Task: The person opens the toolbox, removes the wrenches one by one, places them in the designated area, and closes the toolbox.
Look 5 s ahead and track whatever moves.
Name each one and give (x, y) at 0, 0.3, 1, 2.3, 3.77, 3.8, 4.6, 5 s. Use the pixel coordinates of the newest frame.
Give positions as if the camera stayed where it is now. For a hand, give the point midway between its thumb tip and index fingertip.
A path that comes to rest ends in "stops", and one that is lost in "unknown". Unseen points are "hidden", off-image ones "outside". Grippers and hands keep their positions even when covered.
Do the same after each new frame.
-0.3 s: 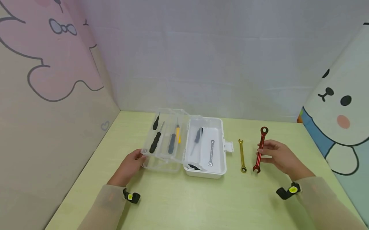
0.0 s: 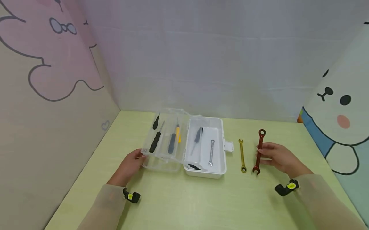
red combination wrench: (259, 152) (256, 152) (251, 150) stops
right hand: (257, 149) (254, 149) (251, 147) (252, 148) (219, 141) (218, 142) (204, 150) (205, 150)

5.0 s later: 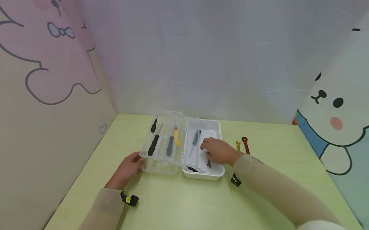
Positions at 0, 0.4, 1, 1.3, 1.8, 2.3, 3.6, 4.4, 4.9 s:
small silver wrench: (209, 160) (209, 160) (209, 159) (209, 157) (210, 157) (211, 157) (209, 157) (219, 153) (235, 151)
right hand: (203, 152) (204, 154) (207, 157) (207, 157) (208, 158) (208, 157) (211, 153) (221, 150) (234, 153)

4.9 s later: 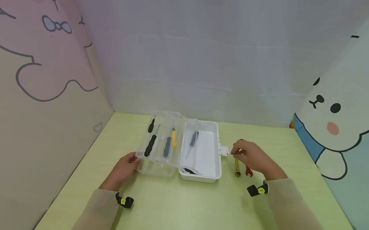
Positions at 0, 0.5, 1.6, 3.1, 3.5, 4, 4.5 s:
small silver wrench: (235, 154) (247, 155) (260, 155) (256, 158) stops
right hand: (232, 155) (244, 154) (259, 149) (254, 153) stops

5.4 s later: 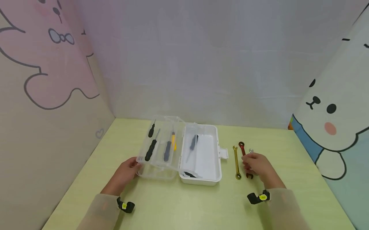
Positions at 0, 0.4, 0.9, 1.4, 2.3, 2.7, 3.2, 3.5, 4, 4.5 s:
left hand: (141, 161) (141, 161) (141, 161) (141, 162) (141, 161) (142, 161) (140, 158) (138, 153) stops
right hand: (241, 157) (233, 159) (221, 162) (216, 166) (214, 166) unknown

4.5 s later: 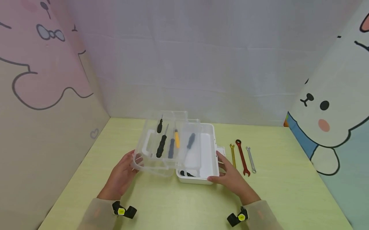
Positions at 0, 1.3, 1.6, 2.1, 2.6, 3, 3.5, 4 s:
white toolbox with clear lid: (182, 149) (182, 149) (183, 149) (185, 148) (186, 148) (188, 148) (190, 149) (194, 150)
left hand: (134, 153) (140, 153) (143, 149) (148, 144) (152, 143) (158, 142) (165, 141) (179, 143)

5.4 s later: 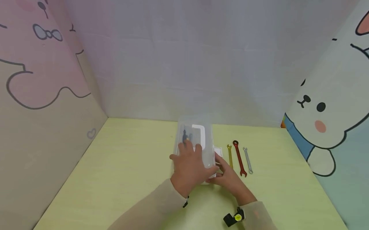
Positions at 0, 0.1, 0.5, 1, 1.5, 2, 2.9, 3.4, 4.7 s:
left hand: (206, 156) (206, 157) (209, 161) (207, 161) (199, 155) stops
right hand: (208, 165) (208, 165) (210, 168) (215, 166) (223, 156) (223, 151) (221, 144) (219, 142) (212, 144)

